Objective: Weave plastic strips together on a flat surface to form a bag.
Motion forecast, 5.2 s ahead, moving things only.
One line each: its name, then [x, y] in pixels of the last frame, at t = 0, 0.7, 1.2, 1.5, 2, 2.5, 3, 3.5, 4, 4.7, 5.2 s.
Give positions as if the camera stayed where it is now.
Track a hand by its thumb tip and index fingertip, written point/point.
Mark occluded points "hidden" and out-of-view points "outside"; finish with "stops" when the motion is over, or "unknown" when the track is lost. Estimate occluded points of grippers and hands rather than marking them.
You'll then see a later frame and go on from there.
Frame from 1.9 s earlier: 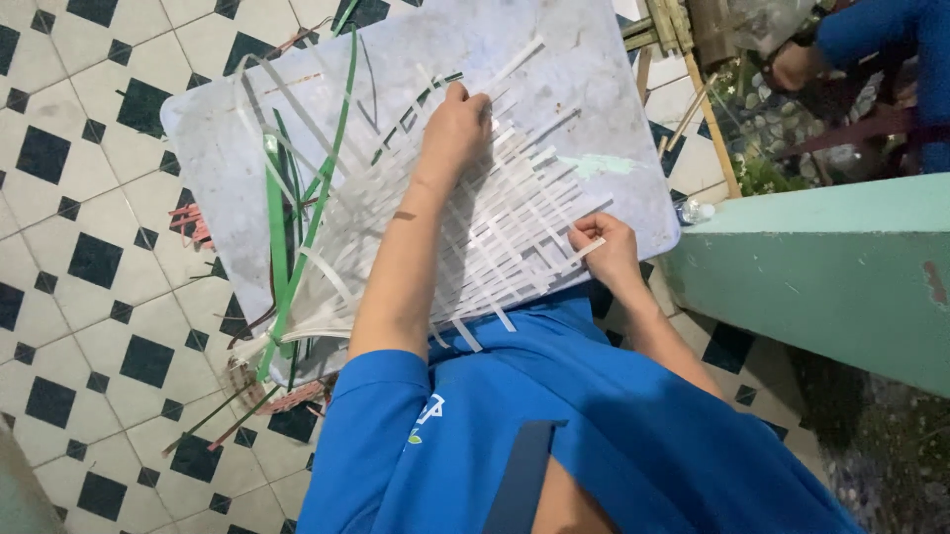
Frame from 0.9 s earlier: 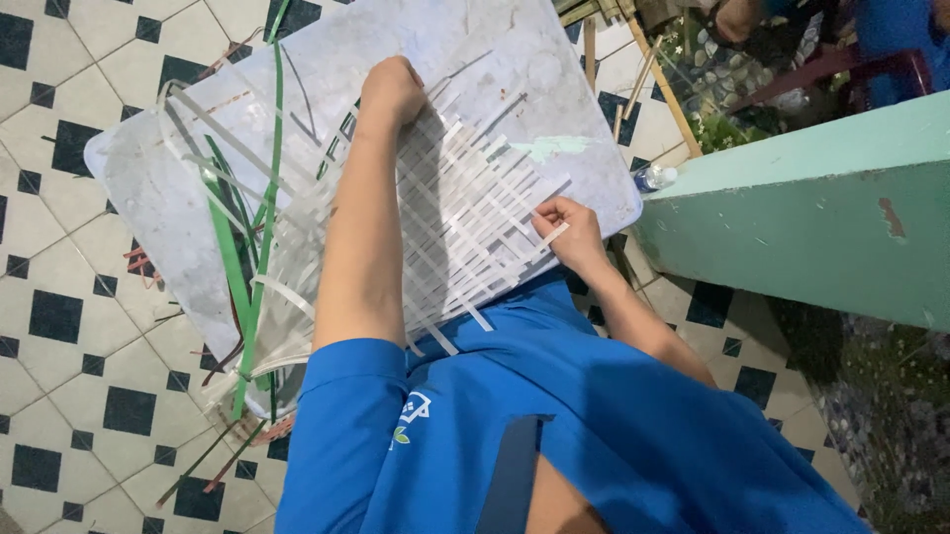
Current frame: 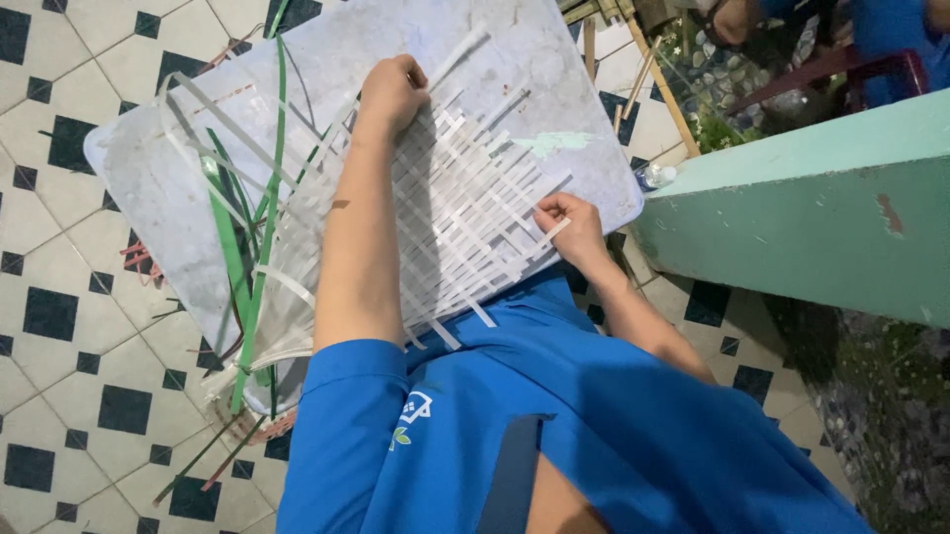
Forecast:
left hand: [420, 97]/[421, 90] [431, 101]/[423, 93] [432, 96]/[436, 95] [439, 92]/[434, 93] [432, 97]/[430, 97] [428, 99]/[434, 93] [429, 97]/[431, 93] [436, 105]/[430, 94] [446, 107]/[431, 89] stops

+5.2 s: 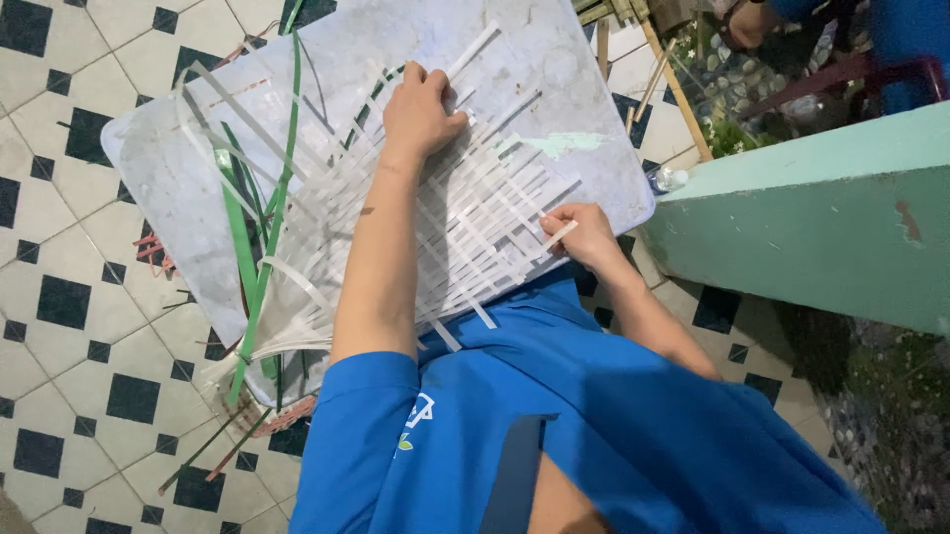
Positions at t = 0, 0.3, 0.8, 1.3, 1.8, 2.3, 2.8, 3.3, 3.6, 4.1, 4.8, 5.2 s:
woven panel of white plastic strips: [420, 224] [421, 222] [424, 221] [424, 219] [424, 220] [424, 215] [417, 236] [421, 238] [419, 241] [415, 243] [415, 236] [422, 233]
left hand: [456, 114]/[444, 100] [458, 114]/[446, 101] [468, 113]/[437, 69] [468, 110]/[434, 63] [470, 114]/[440, 83] [463, 106]/[437, 71] [412, 102]/[420, 90] [421, 116]/[412, 104] [420, 118]/[413, 105] [420, 119]/[413, 111] [422, 125]/[426, 96] [431, 131]/[437, 106]
right hand: [544, 220]/[546, 236] [542, 218]/[543, 231] [546, 215]/[546, 224] [543, 210]/[543, 223] [547, 212]/[546, 221] [545, 205]/[544, 215] [541, 219]/[542, 231] stops

